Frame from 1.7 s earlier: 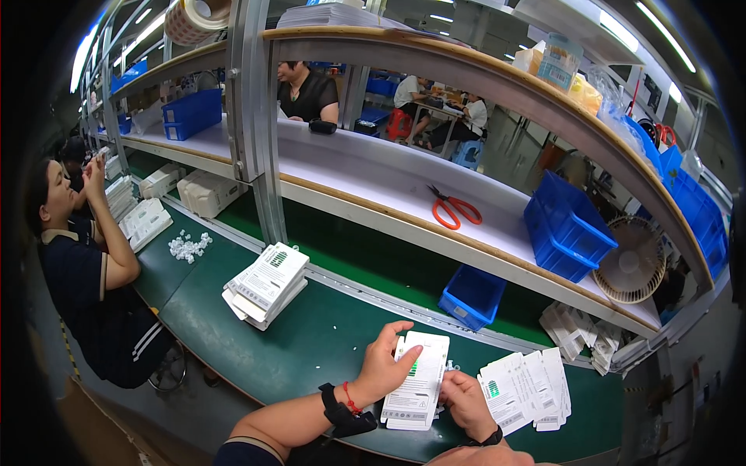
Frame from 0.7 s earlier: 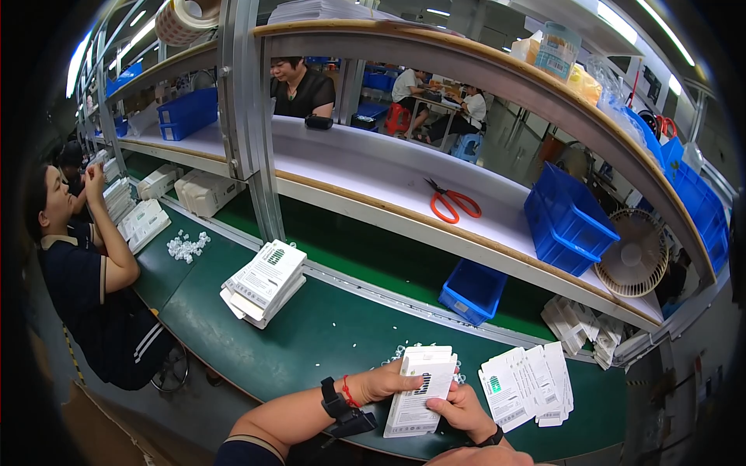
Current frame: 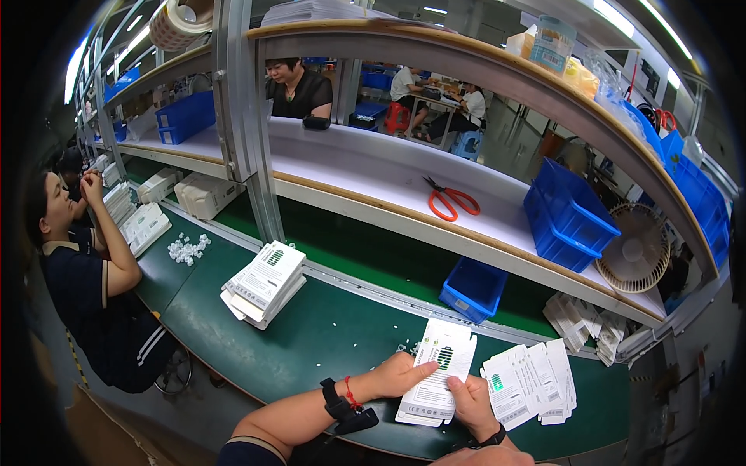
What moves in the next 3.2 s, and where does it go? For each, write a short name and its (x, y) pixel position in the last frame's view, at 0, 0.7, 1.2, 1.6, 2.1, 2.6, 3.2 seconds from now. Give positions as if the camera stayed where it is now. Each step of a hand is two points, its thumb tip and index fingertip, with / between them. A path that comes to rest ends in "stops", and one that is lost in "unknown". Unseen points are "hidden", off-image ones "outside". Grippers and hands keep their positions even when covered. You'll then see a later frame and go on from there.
white battery packaging box: (437, 373) (434, 379) (408, 370) (411, 365) (408, 369) (408, 373) (435, 366)
left hand: (433, 366)/(441, 374) (435, 373)/(435, 384) (432, 391)/(438, 339) (433, 386)/(433, 338) (431, 389)/(437, 344) (427, 400)/(450, 349) (425, 388)/(442, 342)
right hand: (449, 381)/(437, 383) (462, 376)/(444, 381) (442, 376)/(431, 378) (445, 378)/(430, 371) (441, 380)/(444, 355) (444, 377)/(447, 368) (476, 364)/(481, 367)

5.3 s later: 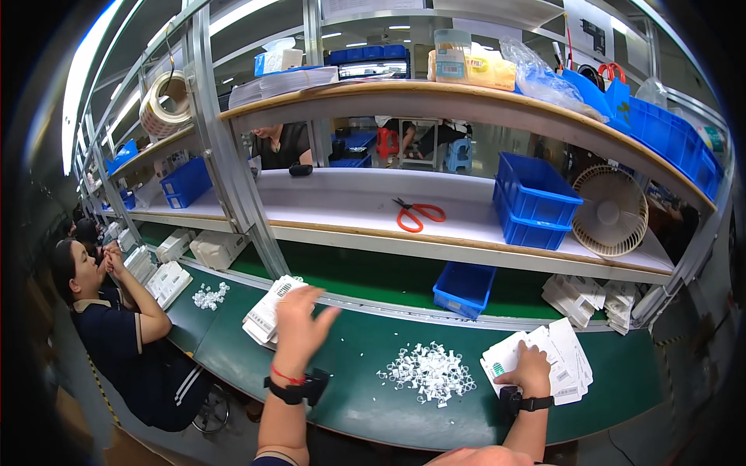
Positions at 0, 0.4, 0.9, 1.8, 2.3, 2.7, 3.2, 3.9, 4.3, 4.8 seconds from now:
white battery packaging box: (506, 365) (506, 365) (494, 363) (499, 360) (461, 355) (452, 359) (433, 374) (432, 378) (429, 363) (432, 366)
small white plastic hang hook: hidden hidden hidden hidden (421, 349) (426, 348) (439, 366) (440, 373) hidden hidden
left hand: (337, 313)/(321, 293) (414, 366)/(411, 352) (412, 362)/(410, 360) (412, 355)/(414, 356) (425, 354)/(418, 347) (426, 355)/(427, 347) (437, 368)/(438, 363) (439, 375)/(439, 370) (435, 367)/(433, 365) (430, 363)/(430, 364)
right hand: (499, 386)/(523, 348) (498, 379)/(522, 343) (499, 370)/(524, 344) (517, 351)/(525, 356) (486, 352)/(499, 322) (477, 356)/(487, 324) (447, 371)/(445, 366) (446, 376)/(448, 374) (445, 374)/(455, 341) (440, 382)/(435, 362)

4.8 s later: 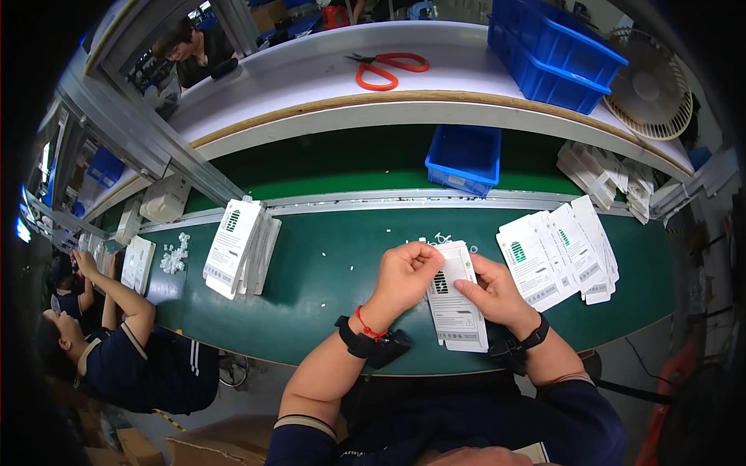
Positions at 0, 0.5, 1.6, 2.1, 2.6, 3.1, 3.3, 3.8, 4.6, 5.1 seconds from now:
white battery packaging box: (456, 297) (454, 308) (465, 317) (462, 313) (436, 274) (436, 272) (436, 280) (430, 272) (431, 275) (440, 278)
left hand: (440, 260)/(440, 260) (441, 257)/(438, 257) (457, 275)/(453, 276) (466, 281)/(461, 255) (427, 241)/(415, 218) (421, 244)/(428, 222) (417, 265)/(462, 236) (421, 282)/(450, 229) (427, 290)/(454, 232) (428, 276)/(457, 244)
right hand: (458, 285)/(447, 260) (455, 292)/(443, 266) (465, 270)/(468, 266) (479, 263)/(485, 260) (470, 261)/(463, 262) (457, 278)/(453, 278) (459, 282)/(453, 285) (460, 269)/(456, 270) (448, 296)/(447, 289) (451, 302)/(441, 296)

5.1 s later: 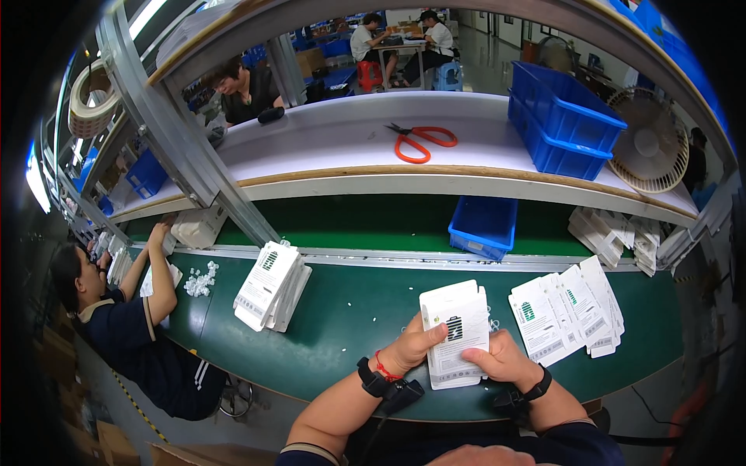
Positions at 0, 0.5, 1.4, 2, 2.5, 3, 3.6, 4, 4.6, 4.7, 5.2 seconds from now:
white battery packaging box: (456, 333) (470, 315) (471, 315) (474, 313) stops
left hand: (445, 329)/(473, 303) (459, 317)/(469, 329) (460, 315)/(472, 326) (468, 314)/(477, 325) stops
right hand: (464, 355)/(455, 350) (477, 331)/(465, 331) (477, 331)/(465, 332) (484, 327)/(472, 326) (487, 326)/(474, 327) stops

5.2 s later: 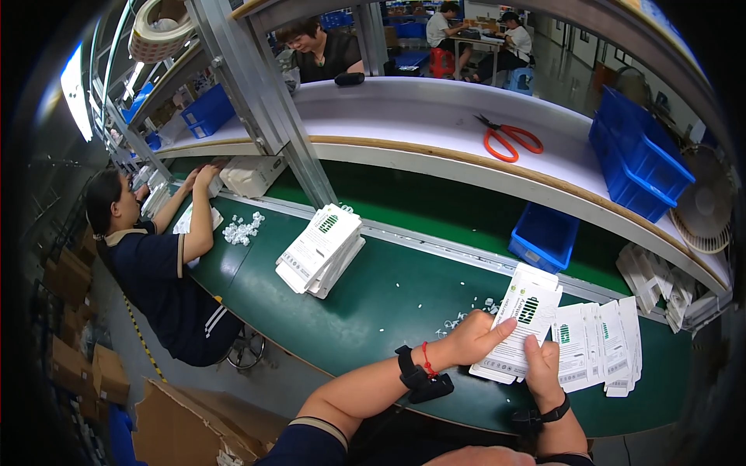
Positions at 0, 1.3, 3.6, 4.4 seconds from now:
white battery packaging box: (519, 323) (517, 323) (518, 323) (514, 340)
left hand: (513, 325)/(516, 335) (513, 324)/(516, 332) (513, 324)/(516, 335) (518, 335)/(516, 352)
right hand: (528, 340)/(512, 338) (527, 339)/(511, 339) (529, 339)/(510, 340) (550, 332)/(525, 339)

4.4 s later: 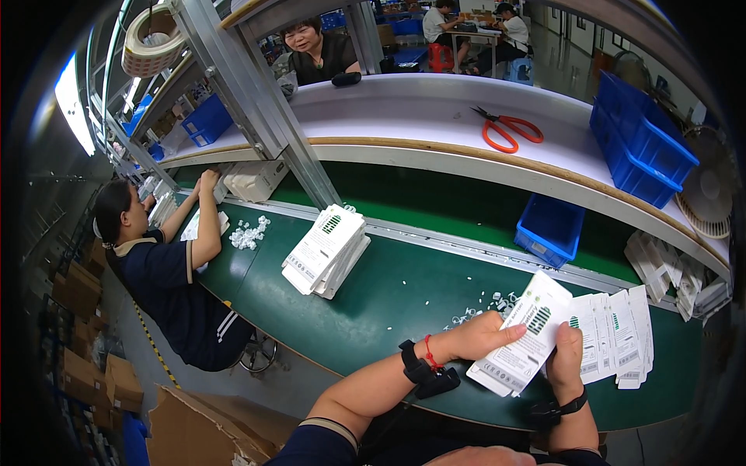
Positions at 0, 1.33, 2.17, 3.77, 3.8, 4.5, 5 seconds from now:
white battery packaging box: (522, 334) (516, 328) (512, 311) (494, 327) (495, 328) (515, 321) (508, 307)
left hand: (525, 328)/(525, 346) (516, 310)/(521, 328) (517, 331)/(516, 280) (511, 352)/(533, 309) (511, 352)/(533, 310) (511, 349)/(524, 294) (507, 333)/(512, 278)
right hand: (559, 325)/(534, 332) (521, 342)/(511, 342) (555, 317)/(539, 316) (528, 338)/(525, 322) (528, 338)/(526, 322) (558, 321)/(559, 322) (538, 328)/(546, 299)

